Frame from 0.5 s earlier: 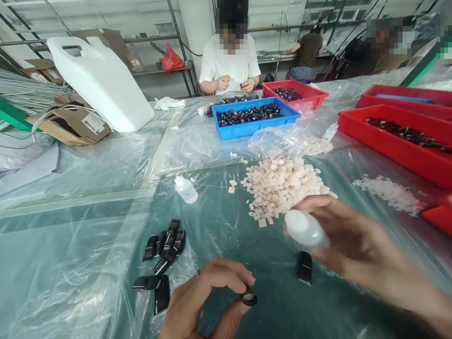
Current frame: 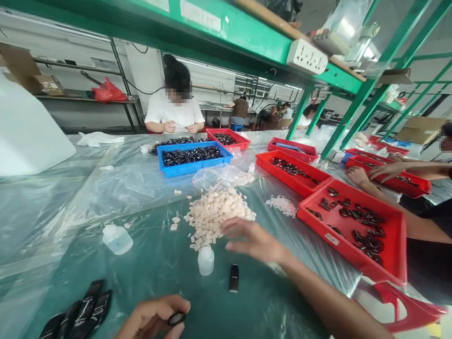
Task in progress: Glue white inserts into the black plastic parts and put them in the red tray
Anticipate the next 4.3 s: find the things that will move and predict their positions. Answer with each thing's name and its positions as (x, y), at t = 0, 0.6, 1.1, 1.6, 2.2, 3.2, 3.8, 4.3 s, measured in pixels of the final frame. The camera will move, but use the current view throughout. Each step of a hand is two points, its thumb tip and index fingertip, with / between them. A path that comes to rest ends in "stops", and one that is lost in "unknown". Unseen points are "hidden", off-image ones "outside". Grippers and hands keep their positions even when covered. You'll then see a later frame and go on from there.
black plastic shell: hidden (170, 328) (172, 329) (177, 321) (176, 324) (174, 330) (160, 328) (166, 338)
small white insert: hidden hidden hidden hidden hidden (178, 315) (178, 320) (178, 324)
right hand: (228, 239)/(226, 226) (266, 208)/(268, 204) (265, 211)/(266, 208) (255, 231)/(256, 229) (208, 248)/(208, 241) (185, 319)/(176, 324) (254, 216)/(254, 214) (235, 256)/(237, 261)

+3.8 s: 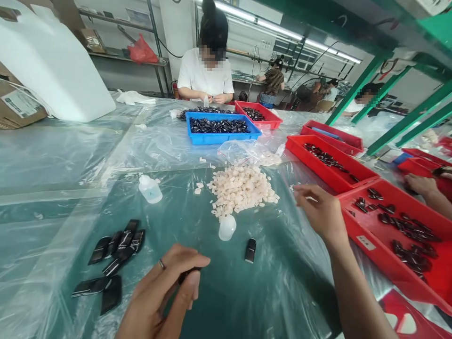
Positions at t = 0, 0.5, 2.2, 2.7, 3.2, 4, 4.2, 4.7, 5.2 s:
black plastic shell: (188, 275) (194, 286) (187, 290) (341, 166) hidden hidden hidden hidden hidden
black plastic shell: (250, 250) (250, 250) (250, 250) (250, 250) (250, 250) (236, 291) (229, 292) stops
small white insert: hidden hidden hidden hidden hidden (245, 285) (235, 283) stops
left hand: (192, 275)/(209, 262) (196, 283)/(211, 265) (190, 286)/(202, 278) unknown
right hand: (284, 197)/(284, 195) (260, 231)/(261, 236) (206, 286)/(195, 284) (337, 168)/(337, 167) (306, 208)/(306, 202) (286, 243)/(278, 242) (272, 255)/(266, 262) (244, 291)/(238, 296) (240, 288)/(237, 290)

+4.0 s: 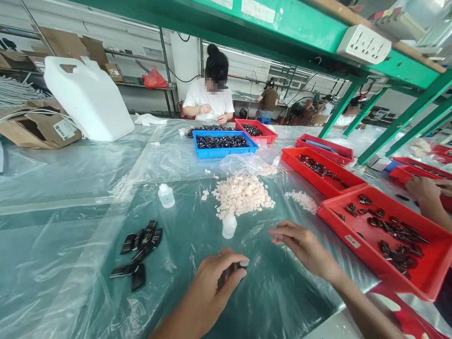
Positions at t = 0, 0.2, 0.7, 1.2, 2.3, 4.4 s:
black plastic shell: (237, 269) (230, 269) (229, 265) (229, 266) (232, 274) hidden
left hand: (242, 264)/(249, 266) (234, 263)/(238, 267) (232, 266)/(241, 270) (229, 266)/(234, 274) (228, 282)/(234, 277) unknown
right hand: (276, 234)/(271, 236) (265, 244)/(261, 250) (242, 262)/(237, 263) (239, 261)/(237, 263) (240, 267)/(238, 271) unknown

